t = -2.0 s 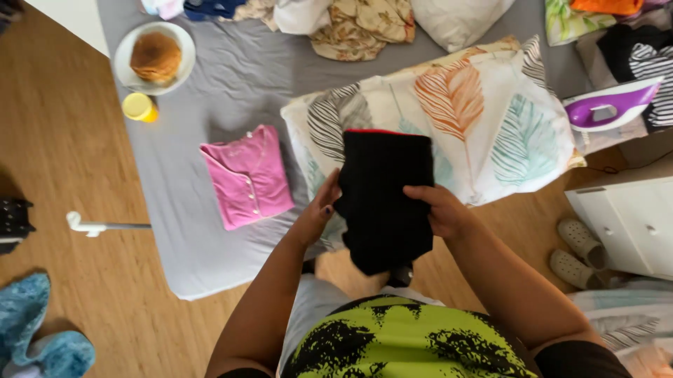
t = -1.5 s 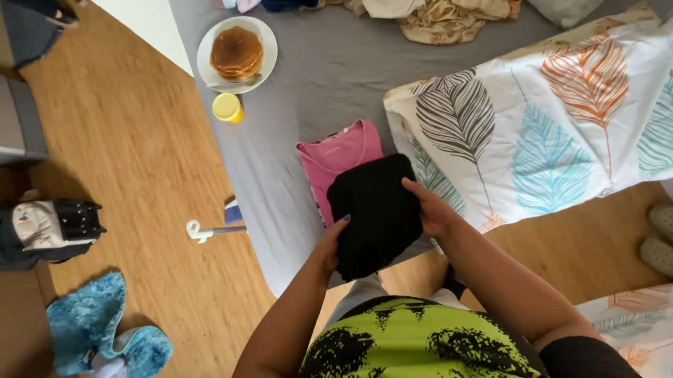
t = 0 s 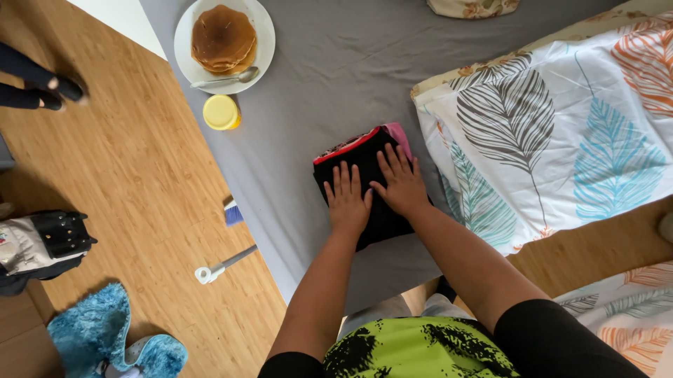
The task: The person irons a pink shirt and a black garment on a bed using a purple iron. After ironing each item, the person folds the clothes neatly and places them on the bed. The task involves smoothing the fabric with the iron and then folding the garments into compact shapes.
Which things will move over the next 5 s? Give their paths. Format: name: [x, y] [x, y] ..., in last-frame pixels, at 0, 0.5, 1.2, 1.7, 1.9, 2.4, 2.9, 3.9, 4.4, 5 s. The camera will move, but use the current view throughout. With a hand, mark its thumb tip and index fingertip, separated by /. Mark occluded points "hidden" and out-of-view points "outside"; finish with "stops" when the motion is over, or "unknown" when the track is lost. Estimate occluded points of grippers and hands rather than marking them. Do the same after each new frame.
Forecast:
left hand: [370, 191]/[355, 166] [385, 184]/[385, 157] outside outside outside outside outside outside outside outside
right hand: [372, 183]/[378, 152] [391, 181]/[386, 154] outside outside outside outside outside outside outside unknown

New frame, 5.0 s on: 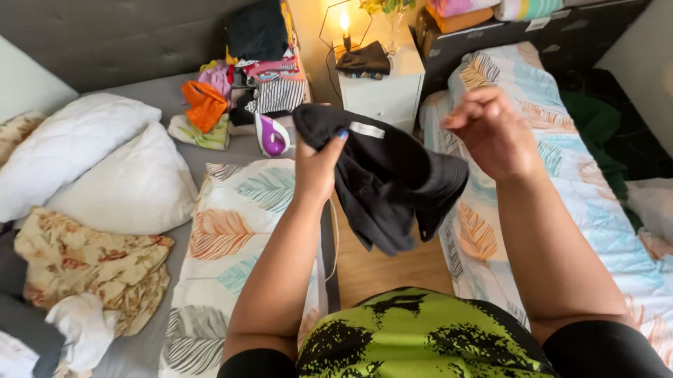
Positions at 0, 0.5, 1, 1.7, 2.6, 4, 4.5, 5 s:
black ribbed long-sleeve top: [384, 178] [351, 167] [378, 175] [290, 257] [238, 308] stops
purple and white iron: [271, 135] [271, 135] [271, 135] [271, 135] [271, 135] [246, 187] [245, 305] [224, 348]
left hand: [342, 140]/[327, 113] [320, 113]/[307, 95] [289, 177]/[285, 158] [260, 363]/[248, 355] [225, 314]/[193, 331] [254, 185]/[248, 193] [261, 319]/[261, 325] [251, 354]/[257, 357]
right hand: [494, 108]/[473, 97] [426, 139]/[417, 123] [445, 78]/[447, 70] [304, 171]/[291, 168] [217, 309]/[196, 289] [302, 202]/[293, 194] [278, 287]/[271, 287] [262, 325]/[244, 317]

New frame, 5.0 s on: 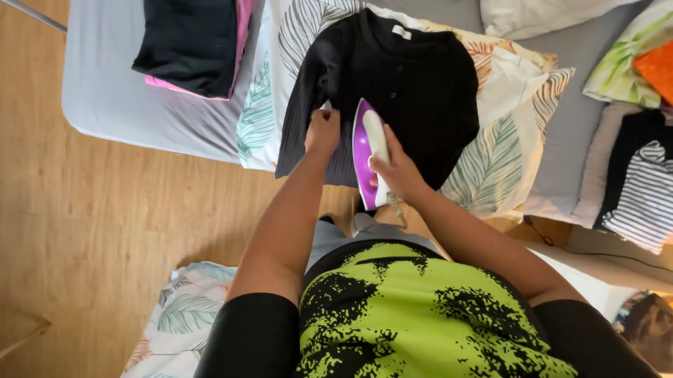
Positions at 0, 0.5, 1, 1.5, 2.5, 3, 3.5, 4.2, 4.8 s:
purple and white iron: [371, 155] [357, 128] [360, 106] [355, 101] [343, 160] [367, 128] [378, 181] [411, 136] [417, 122]
left hand: [336, 112]/[329, 113] [323, 76]/[313, 78] [324, 96]/[312, 84] [323, 98]/[312, 91] [317, 156]/[312, 139] [341, 145]/[349, 118] [360, 150]/[377, 126] [373, 147]/[382, 118] [380, 143]/[391, 115]
right hand: [371, 160]/[385, 128] [351, 136]/[357, 101] [358, 107]/[366, 73] [348, 99]/[358, 68] [335, 165]/[343, 132] [360, 127]/[381, 98] [371, 186]/[398, 165] [407, 135]/[427, 111] [414, 116]/[443, 100]

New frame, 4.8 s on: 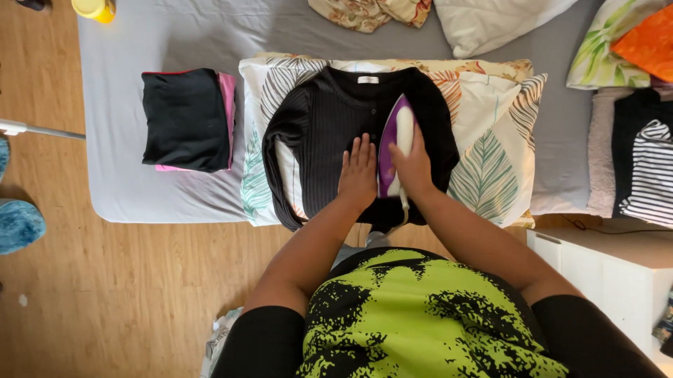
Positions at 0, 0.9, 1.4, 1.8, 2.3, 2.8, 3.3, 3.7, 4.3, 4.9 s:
purple and white iron: [396, 147] [394, 179] [391, 186] [369, 183] [353, 158] [343, 123] [342, 155] [374, 193] [399, 174] [406, 211]
left hand: [367, 173]/[372, 145] [357, 172]/[354, 142] [353, 174]/[343, 141] [348, 181]/[339, 142] [339, 188]/[328, 142] [339, 186]/[329, 142] [336, 185]/[326, 142] [348, 172]/[350, 146] [366, 195]/[362, 162] [343, 200]/[329, 192]
right hand: [391, 144]/[417, 122] [397, 188]/[410, 160] [384, 200]/[398, 167] [367, 199]/[376, 167] [350, 166]/[361, 140] [341, 119]/[356, 99] [342, 164]/[359, 140] [373, 201]/[394, 174] [397, 180]/[409, 153] [416, 217]/[409, 189]

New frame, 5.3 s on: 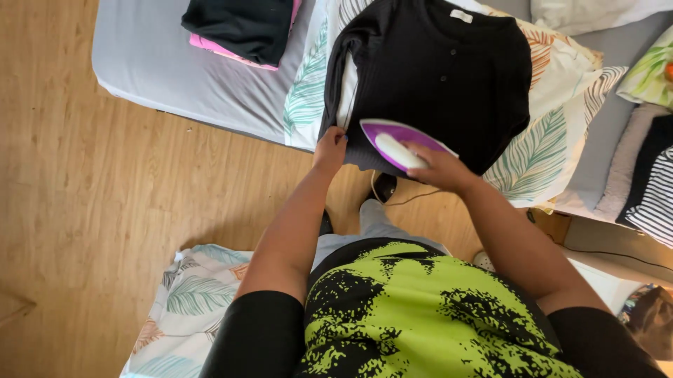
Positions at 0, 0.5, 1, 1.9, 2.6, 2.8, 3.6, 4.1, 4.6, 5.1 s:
black ribbed long-sleeve top: [433, 86] [433, 86] [433, 86] [433, 86] [433, 86] [433, 86] [404, 117] [394, 153] [453, 205] [481, 215]
purple and white iron: [406, 147] [403, 174] [433, 191] [569, 200] [585, 188] stops
left hand: [346, 138]/[344, 134] [367, 138]/[363, 128] [438, 170]/[429, 152] [590, 201]/[589, 178] [477, 209]/[481, 193] [406, 209]/[408, 196] [384, 196]/[412, 212] [363, 214]/[375, 180] [385, 219]/[407, 175] [364, 207]/[370, 205]
right hand: [407, 177]/[405, 147] [412, 191]/[421, 168] [429, 220]/[453, 199] [547, 219]/[554, 215] [463, 223]/[461, 214] [417, 204]/[422, 197] [423, 191]/[411, 189] [473, 222]/[451, 212] [531, 207]/[496, 158] [555, 233]/[530, 190]

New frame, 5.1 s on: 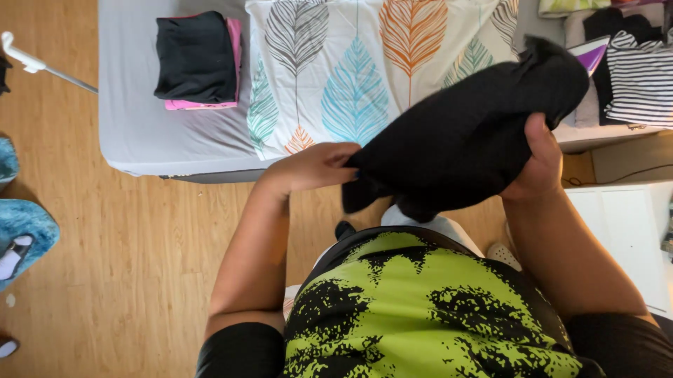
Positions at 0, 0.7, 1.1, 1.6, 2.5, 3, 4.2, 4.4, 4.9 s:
black ribbed long-sleeve top: [463, 136] [367, 112] [361, 104] [372, 94] [433, 194] [538, 202] [407, 148] stops
left hand: [351, 174]/[357, 171] [283, 94]/[268, 89] [315, 112]/[294, 100] [331, 82]/[316, 61] [473, 164]/[498, 168] [626, 87]/[669, 69] [461, 118]/[490, 95] [450, 112]/[478, 88] [530, 90]/[527, 74]
right hand: [537, 118]/[498, 90] [443, 74]/[447, 71] [404, 113]/[419, 102] [415, 76]/[432, 40] [478, 173]/[476, 158] outside [484, 161]/[511, 172] [479, 146]/[504, 150] [543, 138]/[557, 129]

